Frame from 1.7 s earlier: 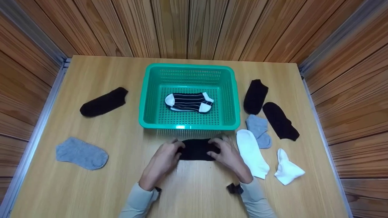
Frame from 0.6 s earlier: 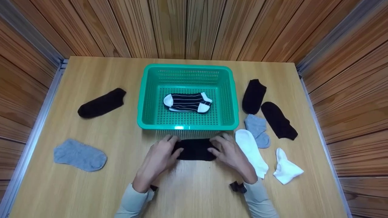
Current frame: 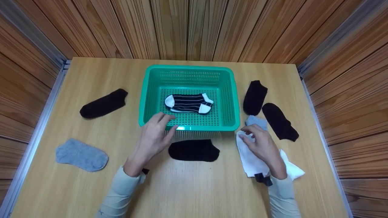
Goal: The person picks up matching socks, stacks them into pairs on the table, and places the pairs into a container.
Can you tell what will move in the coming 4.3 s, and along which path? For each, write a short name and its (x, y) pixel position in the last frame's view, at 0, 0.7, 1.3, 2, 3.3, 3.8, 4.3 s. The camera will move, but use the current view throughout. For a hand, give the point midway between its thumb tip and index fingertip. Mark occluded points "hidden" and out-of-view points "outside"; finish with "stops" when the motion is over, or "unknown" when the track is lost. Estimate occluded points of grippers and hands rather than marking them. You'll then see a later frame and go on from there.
black ankle sock: (279, 122) (276, 118) (275, 118) (273, 118) (266, 121) (245, 132) (222, 140)
left hand: (179, 122) (162, 92) (157, 86) (157, 87) unknown
right hand: (244, 133) (277, 125) (280, 123) (280, 124) (278, 123) (257, 134) (232, 140)

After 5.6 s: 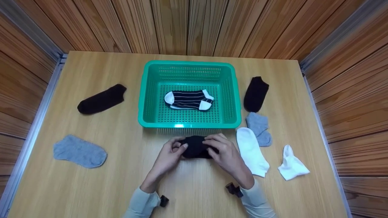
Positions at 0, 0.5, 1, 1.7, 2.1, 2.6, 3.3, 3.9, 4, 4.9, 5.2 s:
black ankle sock: (194, 156) (195, 152) (195, 152) (195, 151) (194, 151) (195, 150) (193, 148) (193, 148) (192, 149) (193, 152) (194, 153)
left hand: (189, 142) (180, 138) (180, 142) (185, 150) (183, 152) (181, 142) (178, 144) stops
right hand: (208, 146) (214, 146) (219, 148) (218, 150) (210, 158) (215, 144) (212, 139) (214, 143) stops

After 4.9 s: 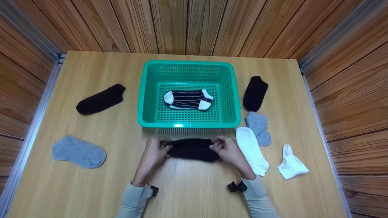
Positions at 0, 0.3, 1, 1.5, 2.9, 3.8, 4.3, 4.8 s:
black ankle sock: (193, 152) (194, 152) (196, 140) (198, 124) hidden hidden hidden hidden
black ankle sock: (193, 148) (194, 147) (196, 134) (198, 119) (189, 94) (189, 99) stops
left hand: (175, 145) (177, 146) (177, 130) (179, 113) (169, 88) (172, 92) (171, 89) (165, 80)
right hand: (214, 145) (216, 144) (223, 132) (225, 116) (209, 88) (208, 95) (209, 93) (215, 82)

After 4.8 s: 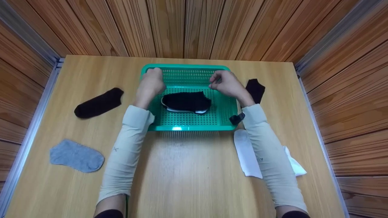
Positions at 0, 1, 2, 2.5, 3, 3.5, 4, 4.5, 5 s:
gray ankle sock: (76, 156) (76, 156) (81, 154) (90, 147) (105, 148) (133, 147) (158, 151) (177, 155) (186, 159)
left hand: (164, 84) (126, 97) (88, 150) (95, 148) (106, 144) (135, 142) (161, 145) (178, 150) (182, 146)
right hand: (213, 85) (224, 85) (230, 89) (229, 90) (229, 90) (226, 88) (221, 104) (204, 140) (197, 151)

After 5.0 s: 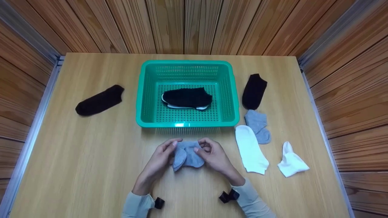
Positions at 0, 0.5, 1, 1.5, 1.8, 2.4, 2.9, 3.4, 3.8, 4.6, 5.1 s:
gray ankle sock: (187, 155) (188, 154) (189, 150) (188, 150) (191, 151) (191, 148) stops
gray ankle sock: (258, 125) (258, 125) (258, 125) (258, 125) (258, 125) (258, 125) (258, 125) (258, 125) (250, 120) (252, 121) (253, 123)
left hand: (183, 142) (193, 151) (177, 145) (171, 145) (184, 149) (181, 148) (183, 146) (182, 129) (173, 108) (156, 84) (155, 85)
right hand: (198, 147) (198, 148) (208, 146) (213, 144) (203, 149) (206, 147) (208, 146) (231, 134) (252, 122) (261, 120) (261, 122)

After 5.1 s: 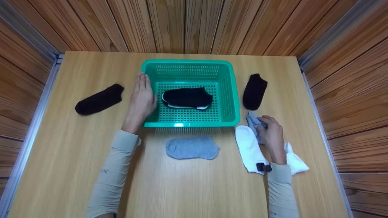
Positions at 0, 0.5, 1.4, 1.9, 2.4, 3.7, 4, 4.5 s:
gray ankle sock: (255, 124) (259, 124) (255, 127) (237, 145) (222, 149) (198, 154) stops
left hand: (155, 85) (155, 85) (155, 85) (155, 85) (157, 83) (187, 147) (183, 141) (186, 145)
right hand: (262, 122) (266, 119) (263, 121) (241, 137) (225, 141) (213, 145) (214, 144) (217, 144)

